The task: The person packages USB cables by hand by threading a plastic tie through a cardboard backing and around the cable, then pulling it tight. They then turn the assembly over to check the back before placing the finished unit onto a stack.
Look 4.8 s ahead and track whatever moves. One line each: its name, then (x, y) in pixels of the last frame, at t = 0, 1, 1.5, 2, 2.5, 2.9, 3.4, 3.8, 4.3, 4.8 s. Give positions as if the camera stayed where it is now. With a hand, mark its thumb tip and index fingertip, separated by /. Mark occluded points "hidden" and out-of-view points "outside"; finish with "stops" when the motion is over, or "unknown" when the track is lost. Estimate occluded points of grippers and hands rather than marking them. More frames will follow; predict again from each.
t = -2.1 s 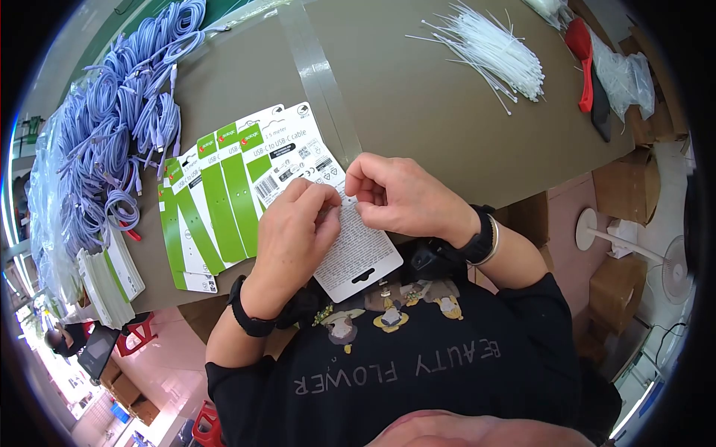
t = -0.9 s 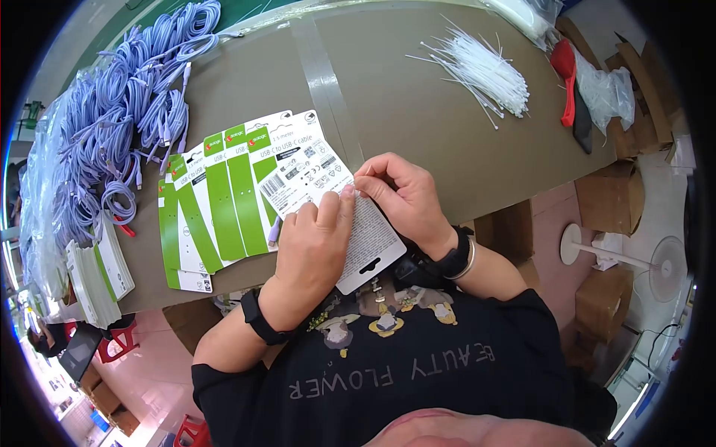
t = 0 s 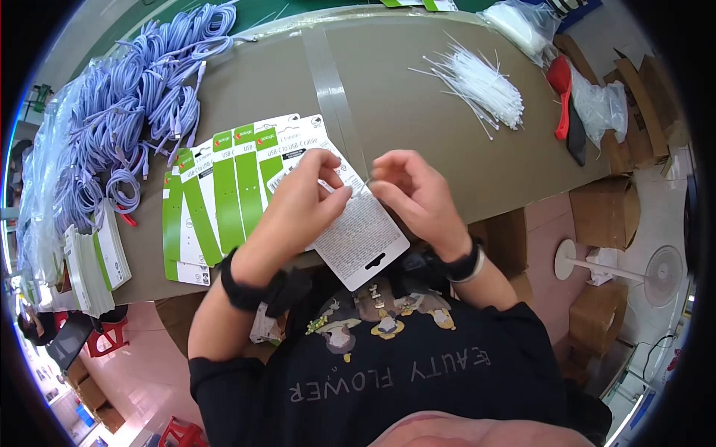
green and white cardboard backing card: (340, 215) (318, 188) (321, 193) (339, 220) (343, 231) (335, 228) (300, 195) (249, 195) (222, 202) (208, 210)
coiled purple USB cable: hidden (302, 188) (298, 194) (332, 224) (336, 238) (314, 241) (277, 219) (235, 213) (214, 227) hidden
white plastic zip tie: (361, 188) (325, 254) (321, 259) (356, 280) (364, 290) (344, 288) (319, 259) (297, 234) (271, 240) (234, 286)
white plastic zip tie: hidden hidden hidden hidden hidden hidden hidden (494, 81) (475, 73) (298, 198)

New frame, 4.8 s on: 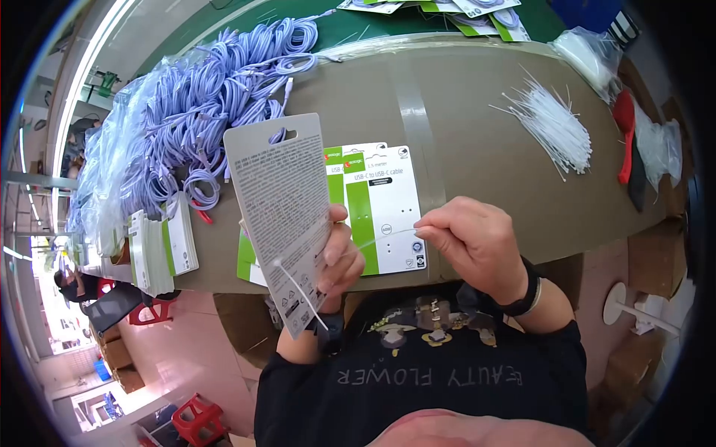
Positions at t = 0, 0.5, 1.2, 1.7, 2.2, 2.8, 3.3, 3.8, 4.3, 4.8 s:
green and white cardboard backing card: (285, 218) (296, 224) (410, 208) (428, 207) (413, 188) (400, 190) (403, 191) (413, 194) (417, 196) (422, 199)
coiled purple USB cable: hidden hidden (390, 229) (404, 230) (399, 206) (392, 208) (396, 207) (391, 226) (409, 214) (411, 221)
white plastic zip tie: (300, 292) (325, 317) hidden hidden hidden hidden hidden hidden hidden hidden
white plastic zip tie: (389, 234) (374, 228) (394, 237) (408, 222) (435, 202) (422, 218) (415, 212) (417, 217) (420, 221) (419, 204)
left hand: (271, 226)/(342, 209) (284, 238)/(352, 215) (366, 230)/(367, 202) (397, 233)/(393, 199) (405, 219)/(412, 191) (403, 211)/(401, 182) (409, 216)/(407, 192) (411, 231)/(417, 200) (410, 223)/(415, 200) (416, 229)/(425, 205)
right hand: (424, 231)/(430, 226) (413, 230)/(419, 228) (450, 230)/(444, 219) (441, 239)/(430, 224) (442, 212)/(435, 215) (428, 225)/(433, 229) (423, 220)/(428, 226) (423, 217)/(428, 224) (427, 229)/(430, 231) (427, 230)/(432, 235)

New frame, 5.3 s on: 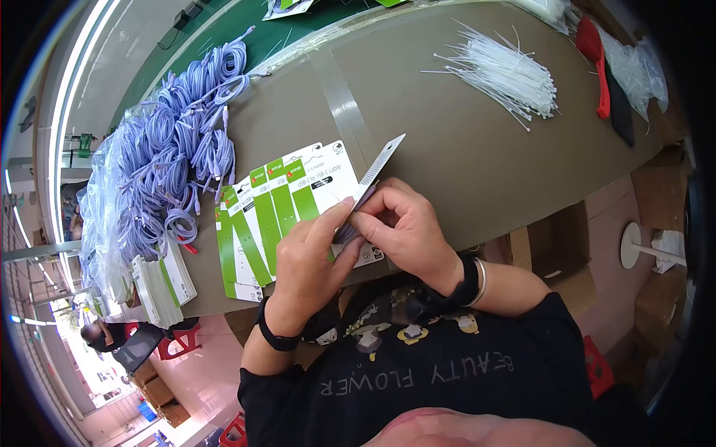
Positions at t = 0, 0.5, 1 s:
green and white cardboard backing card: (366, 188) (363, 209) (354, 225)
white plastic zip tie: (324, 185) (307, 164) hidden
left hand: (346, 232)/(351, 203) (340, 238)/(355, 212) (319, 233)/(296, 200)
right hand: (356, 219)/(363, 218) (344, 201)/(339, 185) (354, 179)/(358, 157)

